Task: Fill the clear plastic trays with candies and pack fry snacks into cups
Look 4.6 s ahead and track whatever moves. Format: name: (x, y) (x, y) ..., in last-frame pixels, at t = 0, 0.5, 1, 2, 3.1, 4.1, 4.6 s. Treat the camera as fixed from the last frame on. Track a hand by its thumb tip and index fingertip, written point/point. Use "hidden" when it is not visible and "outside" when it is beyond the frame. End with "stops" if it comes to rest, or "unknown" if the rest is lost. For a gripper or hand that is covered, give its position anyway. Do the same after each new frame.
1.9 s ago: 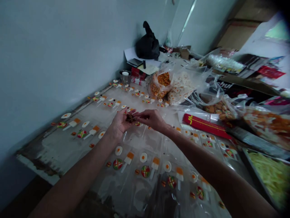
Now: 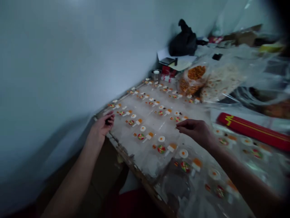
handful of small dark candies: (108, 122) (92, 130) (103, 117) hidden (119, 116) (125, 120) hidden
left hand: (110, 116)/(111, 111) (96, 122)/(96, 124) (105, 111)/(104, 111) unknown
right hand: (176, 127)/(175, 125) (121, 100)/(118, 101) (117, 103)/(116, 104) (115, 102)/(115, 101) (125, 108)/(122, 107) (134, 116)/(130, 116) (143, 123)/(143, 122)

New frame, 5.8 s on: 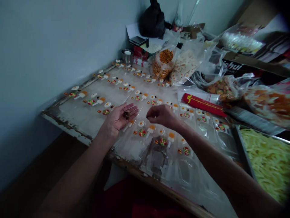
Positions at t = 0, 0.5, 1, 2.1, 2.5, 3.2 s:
handful of small dark candies: (126, 114) (134, 118) (148, 114) (171, 124) (176, 128) hidden
left hand: (128, 105)/(134, 104) (133, 105)/(141, 106) (150, 103)/(157, 105) (174, 110)/(181, 114) (183, 114)/(187, 119) (195, 119)/(199, 122)
right hand: (149, 119)/(146, 118) (150, 124)/(146, 125) (155, 119)/(150, 119) (183, 127)/(181, 126) (194, 143)/(189, 144) (210, 140)/(207, 137)

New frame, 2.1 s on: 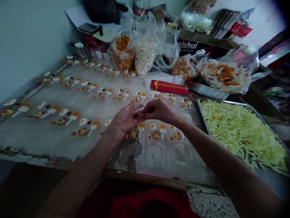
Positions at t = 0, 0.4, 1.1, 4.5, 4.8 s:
handful of small dark candies: (135, 116) (142, 118) hidden hidden hidden
left hand: (135, 101)/(143, 103) (144, 103)/(151, 106) (157, 105)/(161, 106) (87, 128)/(52, 115) (124, 133)/(112, 123)
right hand: (146, 115)/(145, 115) (161, 128)/(157, 130) (171, 120)/(169, 119) (229, 132)/(229, 124) (223, 134)/(219, 130)

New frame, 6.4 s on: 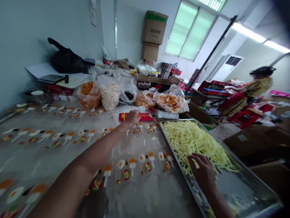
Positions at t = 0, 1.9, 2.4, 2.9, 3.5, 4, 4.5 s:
stack of red fry cups: (137, 117) outside (33, 197) (92, 166) (136, 147) (155, 133) (156, 135)
red paper fry cup: hidden hidden hidden hidden hidden (193, 136) (193, 148)

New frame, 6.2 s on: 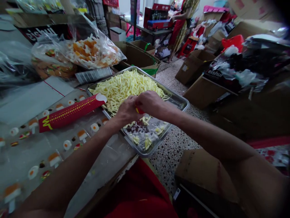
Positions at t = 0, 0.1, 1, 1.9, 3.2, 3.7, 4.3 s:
red paper fry cup: (139, 110) (139, 111) (130, 117) (136, 117) (124, 105) (126, 118) (132, 119)
small bunch of yellow fry snacks: hidden hidden (149, 123) (139, 115) (124, 107) (126, 118) (133, 120)
left hand: (142, 113)/(141, 103) (143, 116)/(140, 105) (137, 131)/(131, 108) (142, 127)/(137, 110) (136, 117)/(123, 96) (132, 130)/(126, 110) (137, 124)/(133, 114)
right hand: (141, 107)/(139, 109) (138, 110)/(138, 113) (151, 122)/(150, 121) (145, 116)/(143, 118) (154, 111)/(153, 112) (145, 123)/(142, 123) (136, 119)/(132, 121)

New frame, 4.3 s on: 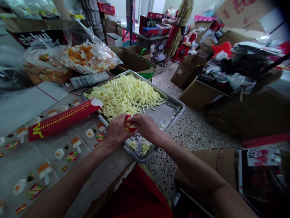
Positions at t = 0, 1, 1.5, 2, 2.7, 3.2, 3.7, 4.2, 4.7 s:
red paper fry cup: (130, 124) (109, 117) (105, 114) (104, 116) (120, 125) (131, 118) (117, 109) (105, 119) (91, 133)
small bunch of yellow fry snacks: (130, 125) (106, 120) (103, 116) (101, 119) (118, 126) (131, 118) (117, 118) (102, 119) hidden
left hand: (134, 129)/(130, 120) (123, 124)/(111, 108) (121, 123)/(109, 106) (117, 124)/(106, 108) (127, 134)/(122, 114) (136, 127)/(134, 112) (129, 110)/(121, 100) (115, 127)/(106, 109) (96, 141)/(88, 127)
right hand: (133, 124)/(129, 126) (148, 117)/(139, 115) (145, 113)/(141, 110) (142, 128)/(140, 125) (142, 127)/(141, 130) (135, 116)/(132, 119) (119, 104)/(115, 101) (130, 121)/(130, 120) (87, 142)/(89, 150)

